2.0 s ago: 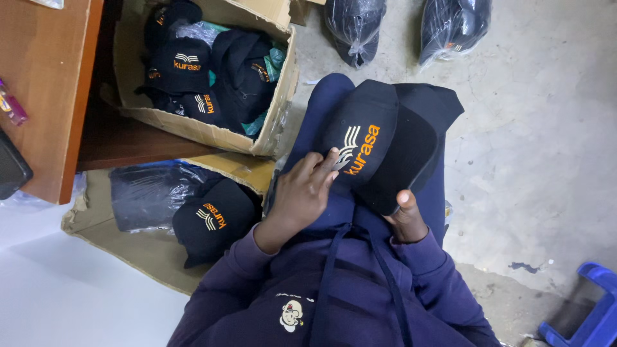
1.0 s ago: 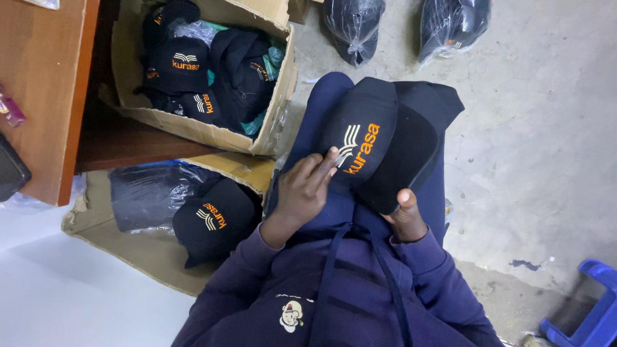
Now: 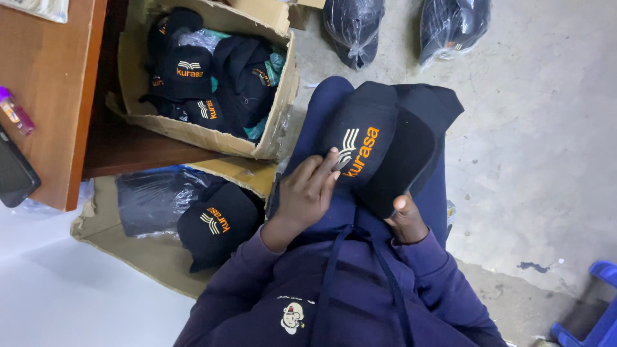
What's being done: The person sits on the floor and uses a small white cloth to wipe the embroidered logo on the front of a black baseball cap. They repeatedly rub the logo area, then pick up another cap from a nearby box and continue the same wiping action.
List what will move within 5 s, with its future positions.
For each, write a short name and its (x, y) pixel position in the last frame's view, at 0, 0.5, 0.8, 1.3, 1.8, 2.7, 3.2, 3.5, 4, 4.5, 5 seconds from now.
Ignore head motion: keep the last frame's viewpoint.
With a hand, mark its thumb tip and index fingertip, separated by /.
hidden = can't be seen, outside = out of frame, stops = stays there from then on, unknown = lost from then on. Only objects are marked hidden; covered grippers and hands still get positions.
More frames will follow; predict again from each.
small thread snips: (339, 165) (344, 160) (345, 159) (342, 156) (351, 173) (351, 169) (354, 165) (353, 166) (346, 178) (353, 177) (349, 179)
left hand: (339, 176)/(339, 157) (345, 175)/(345, 154) (341, 172)/(347, 151) (336, 169)/(343, 154) (348, 187)/(350, 170) (342, 181)/(351, 168) (344, 179)/(351, 166) (341, 181)/(352, 167) (341, 193)/(344, 176) (352, 191)/(351, 174) (344, 192)/(346, 175)
right hand: (399, 206)/(375, 170) (396, 206)/(373, 166) (394, 197)/(370, 162) (395, 204)/(370, 165) (402, 187)/(370, 163) (402, 181)/(369, 157) (394, 179)/(365, 156) (394, 181)/(365, 157) (405, 181)/(366, 161) (407, 178)/(370, 158) (408, 173)/(368, 155)

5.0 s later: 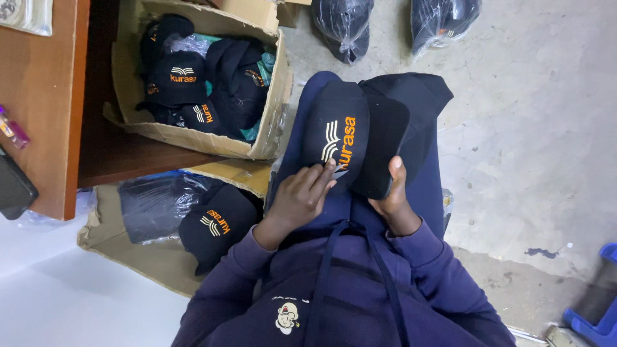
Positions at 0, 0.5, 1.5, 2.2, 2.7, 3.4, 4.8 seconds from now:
small thread snips: (338, 173) (340, 171) (337, 165) (339, 165) (340, 162) (338, 162) (340, 157)
left hand: (335, 185)/(335, 168) (338, 186)/(336, 169) (335, 180)/(336, 165) (335, 180)/(336, 166) (339, 175)/(338, 153) (334, 176)/(338, 157) (334, 172)/(338, 156)
right hand: (395, 163)/(355, 147) (398, 166)/(359, 146) (397, 167)/(360, 148) (394, 168)/(357, 144) (359, 236)/(350, 180) (363, 230)/(360, 172) (361, 231)/(357, 171)

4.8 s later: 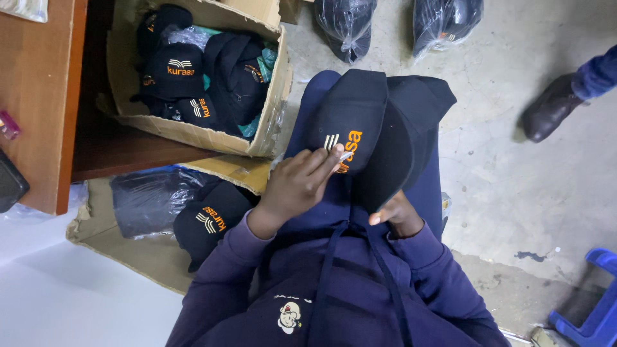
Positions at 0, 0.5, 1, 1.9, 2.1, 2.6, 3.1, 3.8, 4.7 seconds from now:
black kurasa baseball cap: (361, 137) (361, 137) (359, 137) (358, 141) (362, 132) (210, 147) (195, 217) stops
black kurasa baseball cap: (422, 108) (422, 108) (422, 108) (422, 108) (422, 108) (422, 108) (422, 108) (383, 142) (370, 142)
small thread snips: (344, 156) (343, 157) (344, 154) (325, 157) hidden hidden hidden hidden (305, 116)
left hand: (337, 172)/(342, 155) (333, 172)/(343, 157) (341, 169)/(341, 150) (344, 189)/(341, 145) (384, 244)/(378, 169) (243, 182)/(244, 154) (283, 150)/(295, 146) (337, 108)/(344, 106) (309, 128)/(307, 127)
right hand: (362, 232)/(360, 172) (364, 232)/(362, 169) (365, 236)/(352, 176) (367, 229)/(356, 186) (365, 188)/(361, 173) (360, 175)/(349, 157) (326, 223)/(343, 233) (414, 164)/(422, 165) (419, 185)/(388, 159)

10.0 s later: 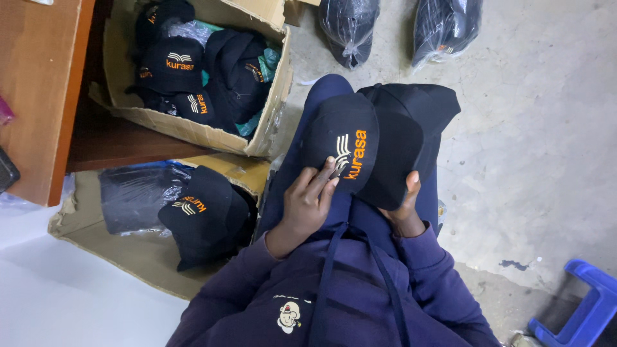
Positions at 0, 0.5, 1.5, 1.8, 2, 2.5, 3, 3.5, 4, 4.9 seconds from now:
small thread snips: (336, 172) (341, 174) (336, 167) (344, 171) (346, 168) (342, 168) (343, 163) (345, 162) (345, 157) (340, 156)
left hand: (337, 185)/(336, 168) (341, 186)/(342, 171) (332, 178)/(336, 165) (343, 185)/(343, 168) (343, 179)/(346, 164) (334, 177)/(346, 167) (338, 175)/(347, 159) (342, 171)/(347, 164) (340, 166)/(347, 160) (333, 169)/(341, 157)
right hand: (419, 185)/(376, 165) (418, 183)/(379, 160) (413, 183)/(381, 158) (403, 185)/(371, 164) (395, 189)/(366, 161) (391, 186)/(366, 153) (399, 187)/(369, 153) stops

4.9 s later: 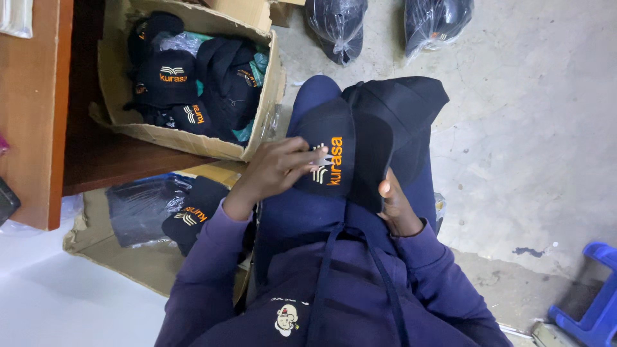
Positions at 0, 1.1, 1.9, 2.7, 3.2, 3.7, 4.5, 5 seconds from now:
small thread snips: (324, 160) (316, 169) (316, 143) (324, 172) (321, 176) (335, 176) stops
left hand: (318, 174)/(325, 162) (331, 181)/(338, 157) (324, 162)/(321, 159) (329, 176)/(335, 168) (327, 180)/(316, 172) (331, 194)/(333, 175) stops
right hand: (386, 188)/(354, 153) (385, 184)/(357, 159) (383, 184)/(354, 156) (386, 183)/(356, 160) (389, 176)/(358, 163) (388, 175)/(350, 162) (387, 171)/(349, 159) (386, 171)/(345, 163)

